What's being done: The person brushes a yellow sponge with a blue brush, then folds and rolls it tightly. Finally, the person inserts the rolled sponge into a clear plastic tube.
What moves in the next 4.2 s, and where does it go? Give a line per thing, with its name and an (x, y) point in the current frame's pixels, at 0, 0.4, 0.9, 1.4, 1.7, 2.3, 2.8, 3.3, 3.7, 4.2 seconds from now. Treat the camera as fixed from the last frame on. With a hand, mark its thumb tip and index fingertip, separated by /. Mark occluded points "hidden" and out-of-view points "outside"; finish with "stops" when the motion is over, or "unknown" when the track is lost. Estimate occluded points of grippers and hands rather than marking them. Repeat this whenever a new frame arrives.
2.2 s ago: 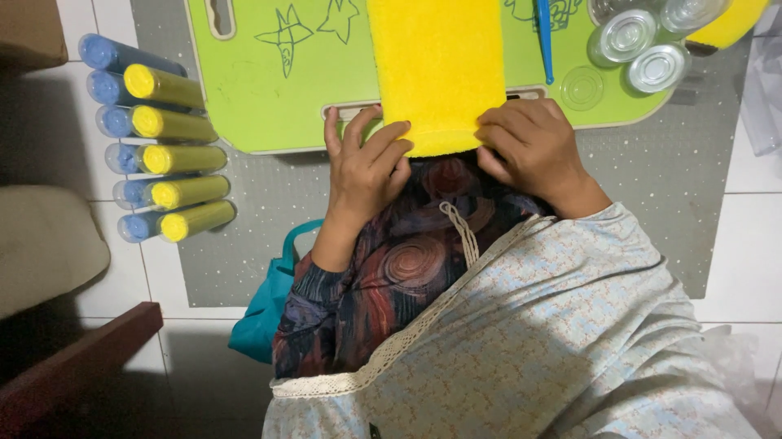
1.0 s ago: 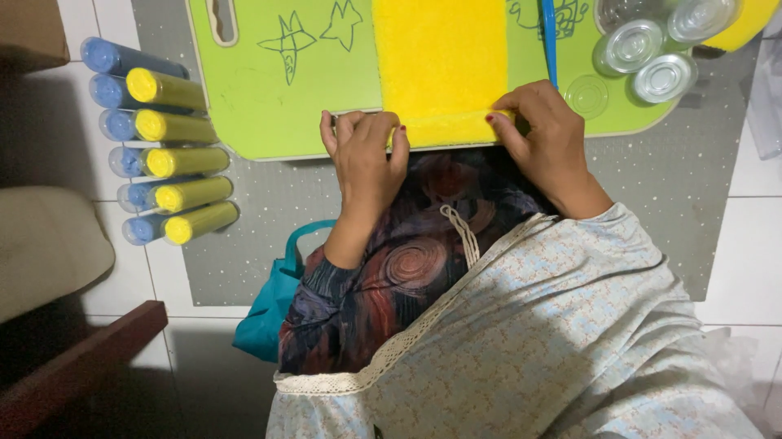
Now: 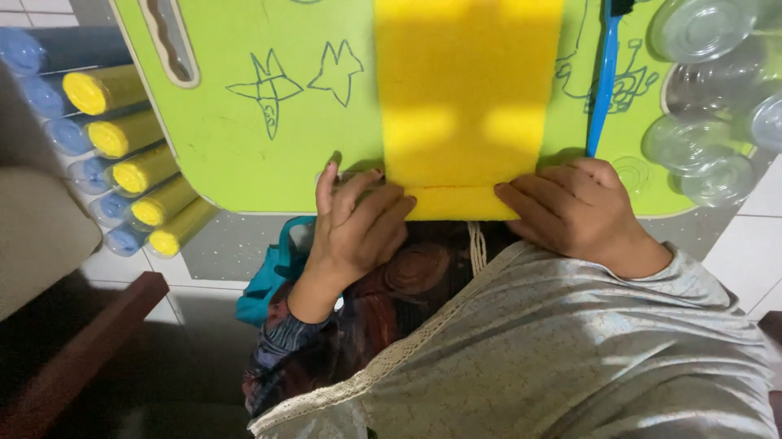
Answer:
left hand: (400, 204)/(410, 197) (409, 208)/(415, 195) (400, 199)/(396, 180) (396, 188)/(398, 179) (394, 178)/(397, 172) (405, 192)/(403, 174) (400, 195)/(403, 184) (398, 195)/(404, 179) (394, 190)/(399, 175) (390, 169)/(390, 179)
right hand: (501, 212)/(505, 193) (503, 217)/(509, 201) (512, 196)/(514, 175) (516, 186)/(528, 165) (509, 168)/(520, 163) (487, 191)/(495, 172) (498, 199)/(493, 176) (501, 199)/(495, 176) (501, 191)/(493, 173) (515, 176)/(513, 158)

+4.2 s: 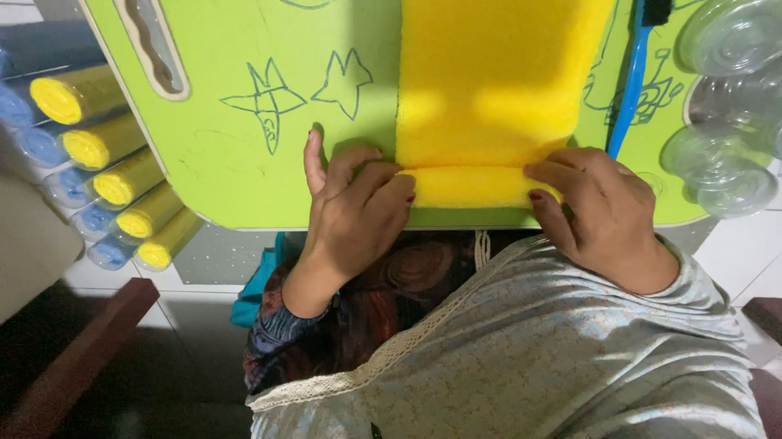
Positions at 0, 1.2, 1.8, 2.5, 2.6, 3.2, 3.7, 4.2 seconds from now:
yellow sponge cloth: (491, 107) (489, 114) (492, 130) (500, 134) (500, 134) (501, 130) (502, 124) (506, 113)
left hand: (402, 181)/(402, 192) (411, 197)/(412, 178) (419, 202)/(418, 180) (416, 172)/(416, 176) (421, 172)/(417, 176) (444, 191)/(434, 176) (429, 178)/(435, 144) (436, 153)/(440, 116)
right hand: (536, 187)/(534, 169) (512, 203)/(517, 176) (523, 200)/(523, 176) (545, 177)/(538, 168) (547, 172)/(540, 166) (507, 189)/(518, 188) (528, 169)/(526, 159) (531, 159)/(537, 134)

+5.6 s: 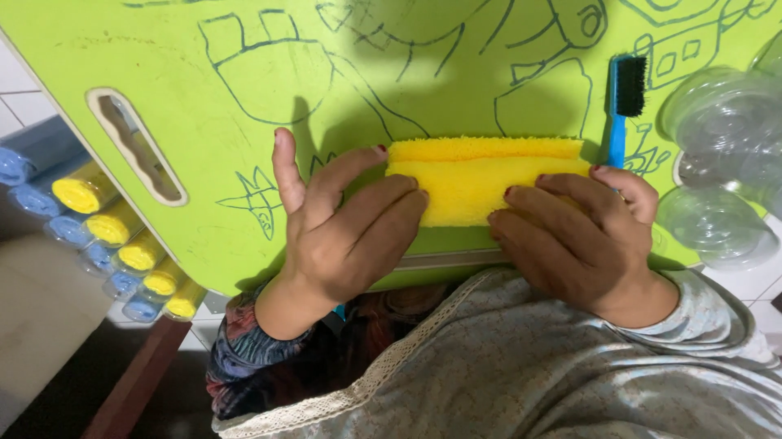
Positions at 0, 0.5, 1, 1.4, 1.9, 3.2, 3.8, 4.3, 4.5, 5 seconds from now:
yellow sponge cloth: (481, 183) (476, 177) (474, 288) (494, 323) (534, 349) (555, 317) (503, 363) (517, 398) (514, 403) (525, 351)
left hand: (420, 192)/(417, 204) (404, 173)/(421, 166) (418, 318)/(414, 254) (439, 323)/(440, 277) (476, 422)/(510, 340) (469, 313)/(459, 350) (526, 436)/(519, 362) (549, 430)/(558, 389) outside/(560, 396) outside/(523, 365)
right hand: (503, 213)/(495, 216) (510, 186)/(498, 199) (535, 286)/(517, 238) (544, 314)/(511, 263) (577, 325)/(511, 285) (509, 333)/(497, 334) (531, 338)/(518, 302) (534, 370)/(504, 327) (520, 360)/(514, 337) (549, 322)/(543, 312)

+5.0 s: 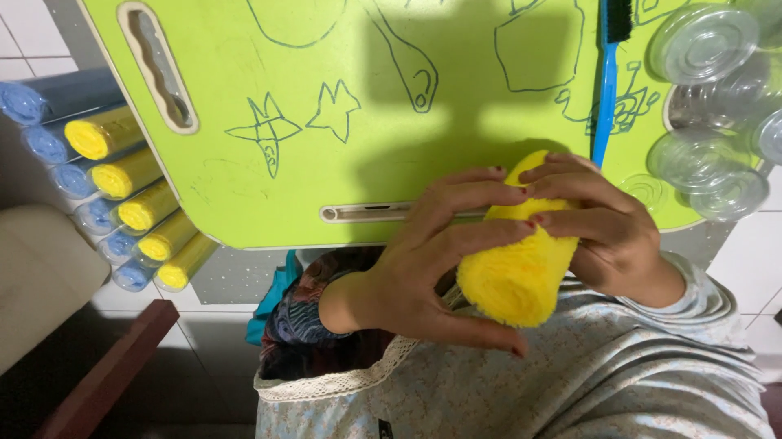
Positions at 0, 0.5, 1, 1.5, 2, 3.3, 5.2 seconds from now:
yellow sponge cloth: (522, 250) (483, 177) (509, 163) (586, 192) (609, 200) (675, 173) (686, 195)
left hand: (521, 348)/(520, 226) (458, 169)/(428, 135) (509, 185)/(486, 136) (536, 203)/(503, 127) (535, 166)/(491, 149) (584, 200)/(575, 141) outside
right hand: (546, 238)/(540, 225) (506, 188)/(508, 148) (509, 186)/(524, 150) (560, 233)/(590, 189) (628, 251)/(616, 234) (606, 239)/(627, 240) outside

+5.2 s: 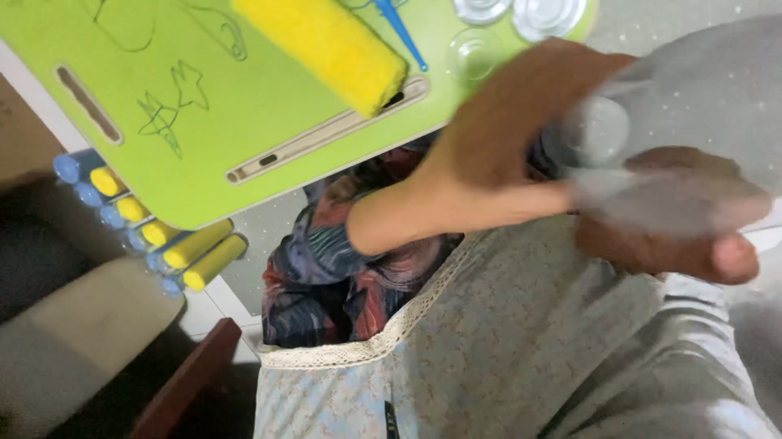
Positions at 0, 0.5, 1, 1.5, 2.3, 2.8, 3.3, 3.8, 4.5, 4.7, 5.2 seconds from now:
yellow sponge cloth: (324, 43) (287, 54) (285, 32) (261, 82) (281, 70) (239, 92) (289, 106) (300, 76) (301, 89) (314, 83) (310, 83)
clear plastic tube: (672, 134) (133, 76) (102, 61) stops
left hand: (622, 198)/(620, 75) (234, 78)/(135, 54) (317, 127)/(299, 69) (306, 138)/(325, 52) (247, 170)/(277, 91) (241, 165)/(265, 139) (303, 161)/(293, 122) (335, 145)/(330, 108) (314, 140)/(307, 129) (324, 135)/(321, 134) (327, 140)/(343, 119)
right hand: (687, 233)/(703, 207) (336, 108)/(294, 35) (346, 90)/(310, 8) (349, 145)/(326, 135) (382, 127)/(347, 147) (374, 154)/(367, 8) (362, 179)/(360, 83) (341, 134)/(337, 131) (411, 200)/(395, 100) (372, 182)/(371, 120) (327, 158)/(312, 161)

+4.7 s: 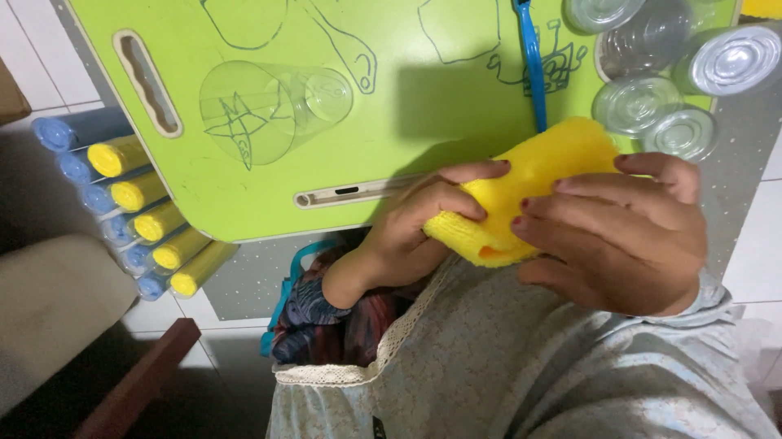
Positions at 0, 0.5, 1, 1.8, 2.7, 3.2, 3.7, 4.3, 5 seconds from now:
yellow sponge cloth: (523, 193) (539, 204) (539, 202) (525, 198) (532, 186) (522, 197) (459, 229) (477, 195) (509, 197)
clear plastic tube: (272, 107) (272, 107) (272, 107) (272, 107) (272, 107) (272, 107) (272, 107) (272, 107) (338, 160)
left hand: (476, 217)/(475, 216) (477, 222)/(497, 204) (475, 237)/(486, 207) (439, 193)/(438, 224) (451, 193)/(459, 212) (436, 200)/(446, 210) (477, 246)/(448, 202) (364, 167)/(191, 102) (383, 138)/(406, 148)
right hand: (512, 267)/(533, 215) (494, 250)/(474, 249) (514, 217)/(526, 206) (537, 229)/(552, 202) (487, 228)/(480, 221) (480, 223)/(470, 226) (477, 259)/(476, 207) (503, 215)/(524, 186) (520, 207)/(505, 214)

